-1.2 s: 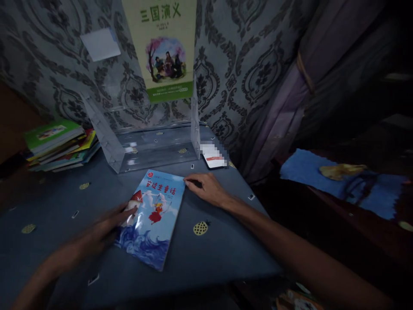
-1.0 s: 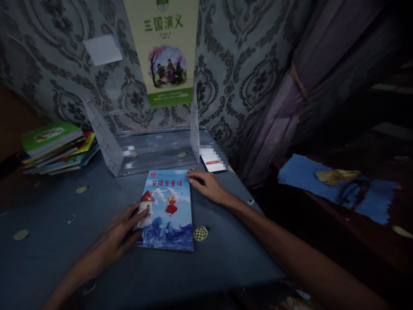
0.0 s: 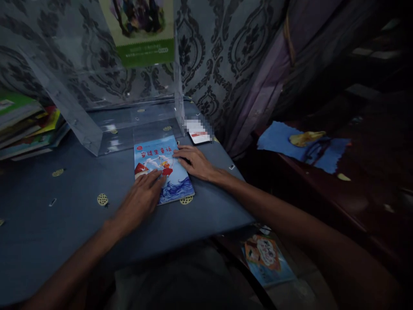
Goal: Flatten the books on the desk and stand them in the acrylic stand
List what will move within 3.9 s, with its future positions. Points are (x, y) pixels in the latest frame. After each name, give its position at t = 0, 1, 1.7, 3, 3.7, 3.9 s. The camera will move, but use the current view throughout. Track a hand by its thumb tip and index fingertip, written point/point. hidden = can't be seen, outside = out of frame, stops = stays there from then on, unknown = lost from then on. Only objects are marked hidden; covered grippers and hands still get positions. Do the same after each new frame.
blue fairy-tale book: (162, 169) (164, 168) (162, 171) (163, 172) (162, 177) (162, 178)
left hand: (159, 188)/(167, 178) (178, 193)/(183, 188) (177, 204)/(189, 192) (143, 169)/(141, 172) (135, 156)/(129, 150) (143, 159)/(143, 154)
right hand: (179, 160)/(170, 157) (205, 189)/(191, 184) (199, 201)/(188, 199) (160, 159)/(162, 147) (161, 155)/(164, 143) (161, 154)/(164, 142)

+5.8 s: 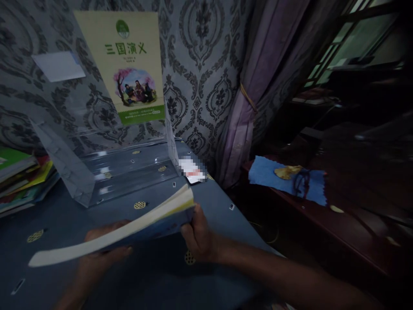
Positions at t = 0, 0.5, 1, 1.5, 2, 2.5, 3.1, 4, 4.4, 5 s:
blue fairy-tale book: (126, 234) (120, 255) (144, 251) (152, 246) (152, 247) (152, 246) (151, 243) (150, 246) (149, 246) (161, 213)
right hand: (178, 224)/(171, 202) (167, 241)/(164, 217) (167, 229)/(157, 224) (170, 220)/(159, 222) (163, 224)/(150, 218) (158, 218)/(156, 198) (161, 211)/(155, 199) (185, 268)/(169, 253) (187, 265)/(171, 253) (178, 218)/(169, 206)

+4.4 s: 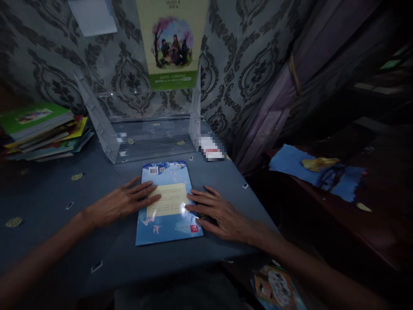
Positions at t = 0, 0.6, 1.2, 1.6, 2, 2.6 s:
blue fairy-tale book: (166, 200) (181, 175) (169, 142) (169, 144) (166, 145) (163, 145)
left hand: (142, 212)/(161, 197) (153, 176)/(157, 169) (159, 148)/(149, 137) (159, 156)/(150, 147) (159, 158)/(148, 147) (159, 157)/(147, 150)
right hand: (197, 219)/(185, 209) (196, 182)/(187, 172) (186, 142)/(186, 138) (187, 154)/(187, 142) (187, 157)/(187, 139) (187, 157)/(188, 136)

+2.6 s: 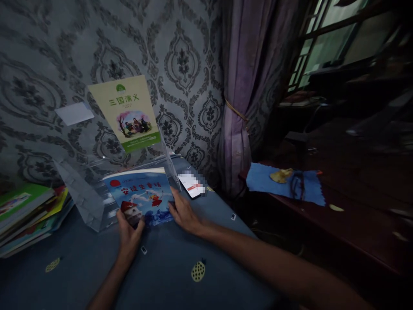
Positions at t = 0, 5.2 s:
blue fairy-tale book: (143, 198) (130, 119)
right hand: (169, 203)/(165, 184) (147, 98)/(143, 109)

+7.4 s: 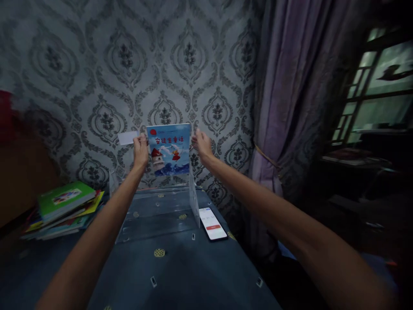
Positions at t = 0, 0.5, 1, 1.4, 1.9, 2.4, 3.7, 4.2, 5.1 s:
bright green book: (66, 198) (66, 198) (68, 194) (63, 198) (58, 216) (62, 266) (75, 300) (84, 306) (173, 304)
white paper sheet: hidden hidden hidden hidden hidden (52, 219) (60, 202) (68, 201) (68, 201)
left hand: (142, 133)/(147, 138) (111, 194)/(112, 191) (81, 202)/(67, 200) (70, 210)/(64, 207) (58, 239)/(67, 221) (71, 297)/(86, 261) (31, 213)/(32, 207) (62, 280)/(66, 269) (157, 253)/(162, 244)
right hand: (198, 125)/(193, 133) (166, 246)/(160, 248) (156, 263)/(153, 272) (156, 265)/(154, 274) (156, 267)/(153, 278) (155, 269)/(154, 278) (154, 270)/(155, 283) (156, 270)/(153, 282) (178, 252)/(173, 249)

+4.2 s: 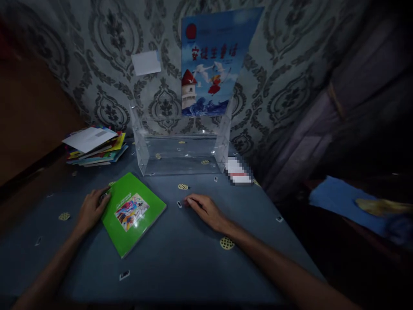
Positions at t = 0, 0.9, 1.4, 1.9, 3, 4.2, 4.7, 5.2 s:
bright green book: (131, 212) (203, 221) (207, 219) (206, 219) (207, 218) (208, 220) (210, 217) (210, 210)
left hand: (109, 195)/(110, 188) (184, 187)/(187, 181) (190, 190)/(194, 186) (189, 189)/(194, 185) (178, 180)/(182, 179) (211, 189)/(215, 181) (220, 212)/(225, 201) (232, 261)/(247, 249)
right hand: (186, 199)/(182, 205) (204, 188)/(198, 186) (198, 195)/(190, 184) (195, 194)/(199, 178) (217, 177)/(209, 172) (220, 171)/(213, 167) stops

